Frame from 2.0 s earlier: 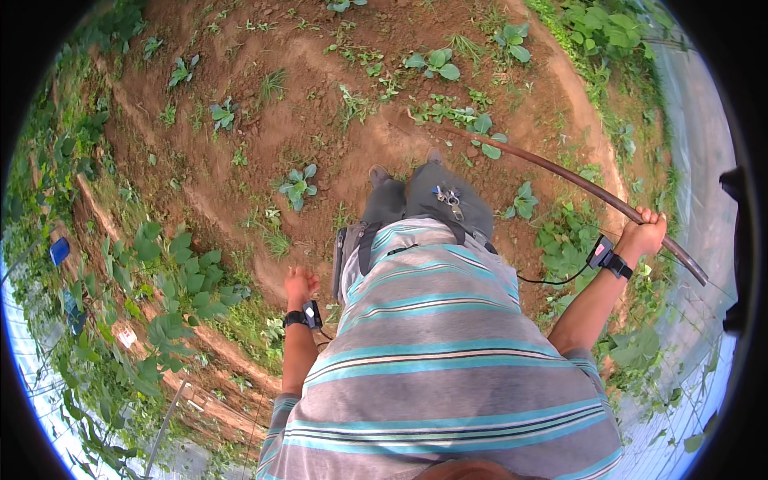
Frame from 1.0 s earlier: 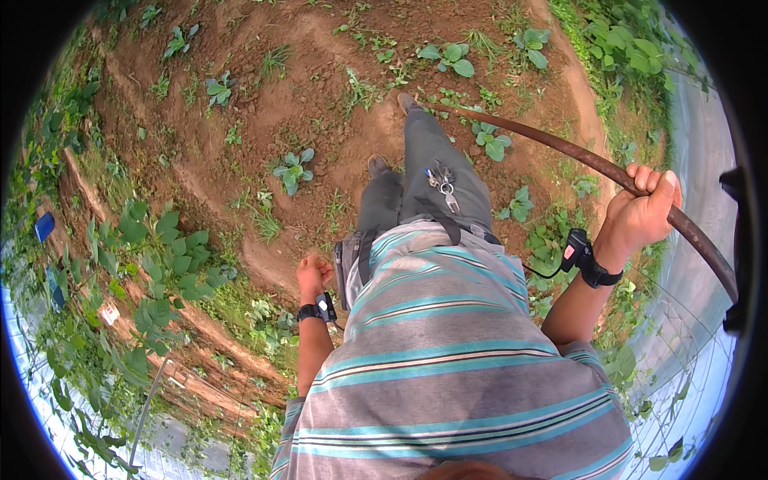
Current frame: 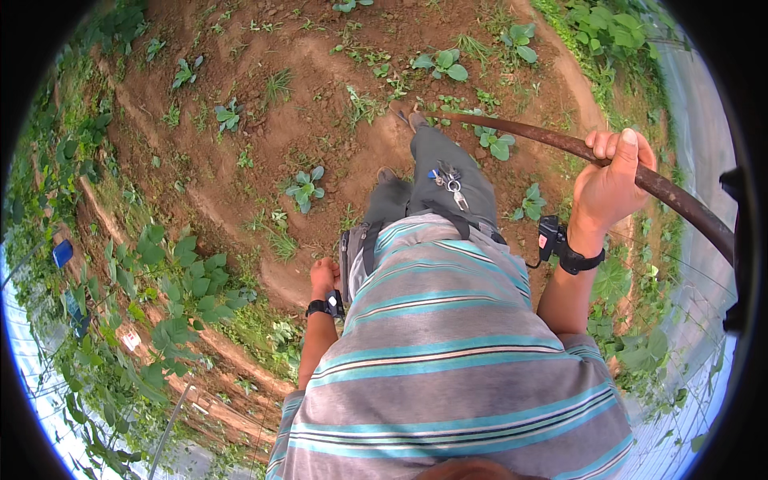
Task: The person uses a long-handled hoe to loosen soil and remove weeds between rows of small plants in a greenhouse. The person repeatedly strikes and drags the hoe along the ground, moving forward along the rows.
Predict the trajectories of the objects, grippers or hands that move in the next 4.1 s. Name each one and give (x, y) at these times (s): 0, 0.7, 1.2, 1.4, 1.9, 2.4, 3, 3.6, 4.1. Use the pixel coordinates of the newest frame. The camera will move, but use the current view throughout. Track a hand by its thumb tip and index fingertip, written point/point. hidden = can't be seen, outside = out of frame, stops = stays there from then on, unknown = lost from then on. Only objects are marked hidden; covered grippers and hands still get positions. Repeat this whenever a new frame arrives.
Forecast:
long-handled hoe: (562, 143) (572, 134) (568, 124) (572, 122) (572, 111) (574, 111) (571, 110) (587, 169) (520, 248)
left hand: (328, 258)/(330, 260) (333, 254)/(333, 258) (317, 238)/(319, 239) (316, 231)/(318, 234) (313, 241)/(313, 244) (318, 232)/(318, 235) (316, 250)/(318, 252) (335, 265)/(335, 269) (352, 262)/(351, 264)
right hand: (629, 134)/(622, 136) (631, 125)/(623, 133) (625, 119)/(618, 119) (628, 113)/(619, 118) (638, 104)/(636, 103) (639, 100)/(636, 100) (627, 90)/(622, 92) (698, 210)/(691, 208) (586, 321)/(584, 325)

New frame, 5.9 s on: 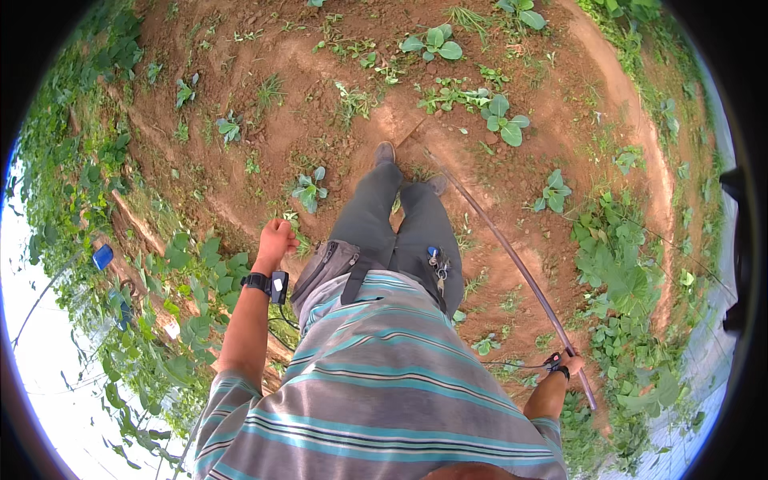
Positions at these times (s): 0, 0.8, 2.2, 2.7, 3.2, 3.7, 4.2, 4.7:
long-handled hoe: (504, 244) (497, 266) (492, 282) (492, 273) (497, 267) (500, 263) (501, 257) (511, 247)
left hand: (287, 225)/(290, 227) (302, 204)/(301, 207) (337, 165)/(333, 169) (336, 170)/(333, 175) (334, 177)/(332, 182) (323, 198)/(322, 203) (319, 196)/(319, 202) (329, 198)/(330, 202)
right hand: (572, 349)/(568, 352) (553, 359)/(552, 358) (540, 373)/(539, 373) (544, 372)/(542, 368) (557, 364)/(552, 363) (567, 362)/(560, 359) (572, 357)/(567, 354) (583, 345)/(579, 344)

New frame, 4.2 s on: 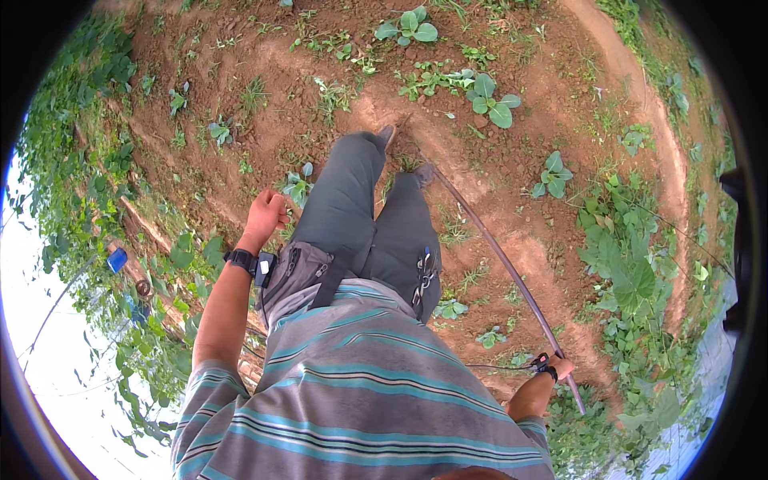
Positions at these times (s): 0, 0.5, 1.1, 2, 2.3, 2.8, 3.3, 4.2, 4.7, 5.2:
long-handled hoe: (494, 247) (505, 237) (506, 261) (544, 166) hidden hidden outside outside outside outside
left hand: (280, 196)/(283, 201) (291, 197)/(293, 201) (292, 158)/(292, 164) (244, 137)/(246, 143) (222, 146)/(224, 152) (199, 47)/(205, 51) outside outside outside outside
right hand: (571, 358)/(566, 354) (583, 345)/(579, 344) (576, 364)/(568, 364) (619, 169)/(611, 186) unknown

